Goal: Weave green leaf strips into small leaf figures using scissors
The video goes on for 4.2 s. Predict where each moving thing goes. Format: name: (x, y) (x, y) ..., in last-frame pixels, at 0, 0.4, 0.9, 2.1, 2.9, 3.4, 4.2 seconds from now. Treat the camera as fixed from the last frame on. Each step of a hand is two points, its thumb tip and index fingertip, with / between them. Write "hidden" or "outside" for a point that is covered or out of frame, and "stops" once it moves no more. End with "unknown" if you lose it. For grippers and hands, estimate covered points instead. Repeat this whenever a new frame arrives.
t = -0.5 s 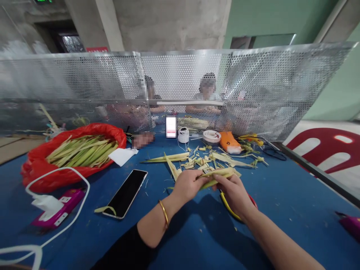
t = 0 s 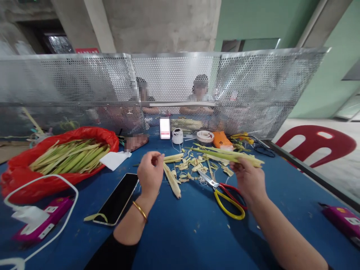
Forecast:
yellow and red handled scissors: (219, 190) (219, 190) (219, 190) (222, 186) (216, 197) stops
long green leaf: (231, 156) (184, 175) (185, 167) (181, 171) (187, 185) (186, 186) (186, 189)
left hand: (167, 158)/(167, 162) (194, 174)/(194, 180) (177, 164)/(172, 176) (188, 175)/(186, 173) (194, 179)/(193, 179) (194, 180)/(191, 180) (196, 183)/(195, 183)
right hand: (234, 158)/(237, 159) (207, 173)/(205, 173) (208, 174)/(211, 183) (218, 194)/(214, 180) (210, 204)/(206, 192) (209, 205)/(208, 202) (208, 203)/(209, 200)

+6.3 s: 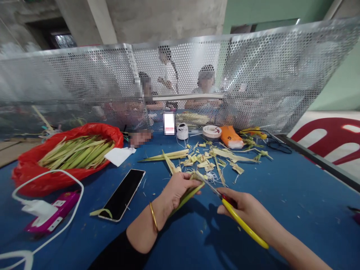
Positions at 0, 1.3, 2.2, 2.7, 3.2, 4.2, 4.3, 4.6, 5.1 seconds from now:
yellow and red handled scissors: (226, 202) (211, 177) (238, 174) stops
long green leaf: (189, 194) (169, 196) (189, 224) (195, 176) (186, 172) (209, 185) (211, 185) (216, 181) (222, 222)
thin pale green leaf offcut: hidden hidden hidden hidden (206, 154) (200, 167) stops
left hand: (205, 183)/(202, 183) (170, 159)/(169, 160) (209, 195)/(206, 180) (205, 176)/(208, 182) (197, 176)/(199, 174) (215, 193)/(217, 186) (212, 188)/(215, 186) (216, 185)/(217, 185) (222, 183)/(218, 185)
right hand: (216, 206)/(214, 197) (202, 178)/(203, 177) (202, 188)/(202, 189) (213, 169)/(214, 173) (212, 171)/(214, 178) (209, 184)/(208, 180) (214, 180)/(211, 179) (223, 186)/(222, 182) (216, 185)/(218, 184)

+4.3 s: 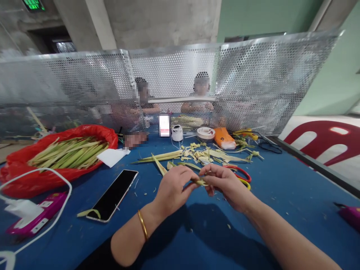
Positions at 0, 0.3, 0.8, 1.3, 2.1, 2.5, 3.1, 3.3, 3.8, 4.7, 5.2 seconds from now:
long green leaf: (200, 182) (203, 176) (208, 217) (203, 228) (199, 224) (199, 225) (195, 222) (197, 223) (197, 220) (202, 210) (191, 205)
left hand: (200, 184)/(204, 182) (203, 181)/(204, 180) (208, 178)/(206, 181) (201, 184)/(199, 188) (198, 181)/(197, 184) (197, 180)/(194, 186) (194, 178)/(191, 182) (193, 178)/(191, 181) (189, 175)/(188, 178) (197, 180)/(198, 179) (194, 178)/(190, 179)
right hand: (202, 176)/(200, 176) (208, 181)/(208, 177) (203, 180)/(206, 181) (196, 186)/(200, 187) (195, 190)/(198, 183) (192, 188)/(199, 189) (190, 195)/(194, 192) (190, 198)/(195, 195) (189, 203)/(194, 201) (193, 185)/(196, 185) (190, 193)/(193, 186)

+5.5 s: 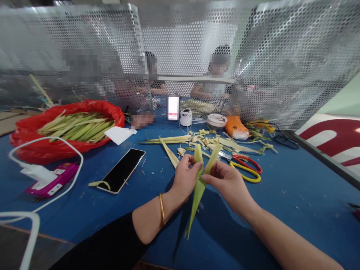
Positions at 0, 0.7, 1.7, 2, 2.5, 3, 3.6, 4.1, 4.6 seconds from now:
long green leaf: (198, 187) (197, 180) (192, 174) (191, 175) (189, 172) (191, 175) (201, 189) (214, 207) (212, 208)
narrow green leaf strip: hidden hidden (201, 166) (201, 172) (209, 168) (210, 182) (204, 197) stops
left hand: (202, 162)/(199, 162) (197, 158)/(195, 158) (192, 155)/(189, 156) (191, 154)/(188, 155) (187, 152)/(185, 154) (194, 154)/(190, 156) (209, 166)/(203, 167) (211, 164)/(205, 168) (212, 170)/(209, 172)
right hand: (200, 176)/(202, 170) (195, 186)/(199, 179) (192, 194)/(196, 188) (192, 190)/(198, 190) (210, 203)/(210, 197) (207, 187)/(207, 179) (213, 159)/(212, 161) (205, 172)/(208, 172) (206, 174)/(209, 170)

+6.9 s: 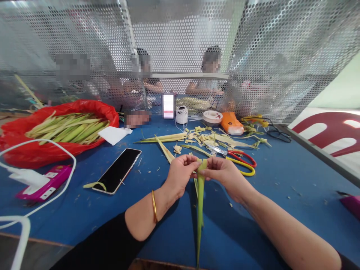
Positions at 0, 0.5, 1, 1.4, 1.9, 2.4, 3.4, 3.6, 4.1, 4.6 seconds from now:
long green leaf: (200, 201) (203, 199) (198, 199) (201, 188) (200, 188) (197, 187) (197, 182) (197, 182) (203, 174) (202, 172)
right hand: (199, 171)/(203, 171) (201, 168)/(205, 169) (197, 174)/(202, 171) (200, 169)/(203, 166) (200, 171)/(203, 169) (198, 175)/(201, 172) (196, 177)/(201, 174) (194, 178)/(200, 174) (200, 169)/(203, 165) (199, 169)/(203, 167)

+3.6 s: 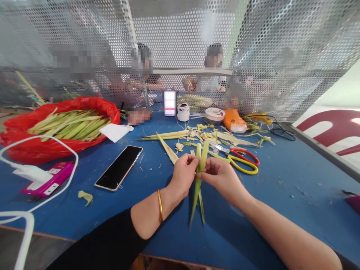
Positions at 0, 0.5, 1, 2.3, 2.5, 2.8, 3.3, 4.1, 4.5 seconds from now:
long green leaf: (199, 180) (205, 171) (204, 170) (198, 171) (205, 161) (206, 159) (205, 160) (202, 159) (206, 159)
left hand: (200, 159)/(198, 161) (207, 160)/(205, 164) (203, 161)/(203, 165) (199, 158)/(199, 162) (206, 161)/(206, 164) (206, 162)/(204, 162) (204, 162)/(203, 162) (200, 160)/(200, 160) (207, 161)/(205, 163)
right hand: (196, 175)/(202, 172) (202, 167)/(205, 163) (201, 167)/(205, 164) (198, 175)/(200, 171) (204, 165)/(206, 162) (203, 166)/(206, 162) (201, 166)/(205, 164) (199, 170)/(204, 165) (202, 166)/(207, 164)

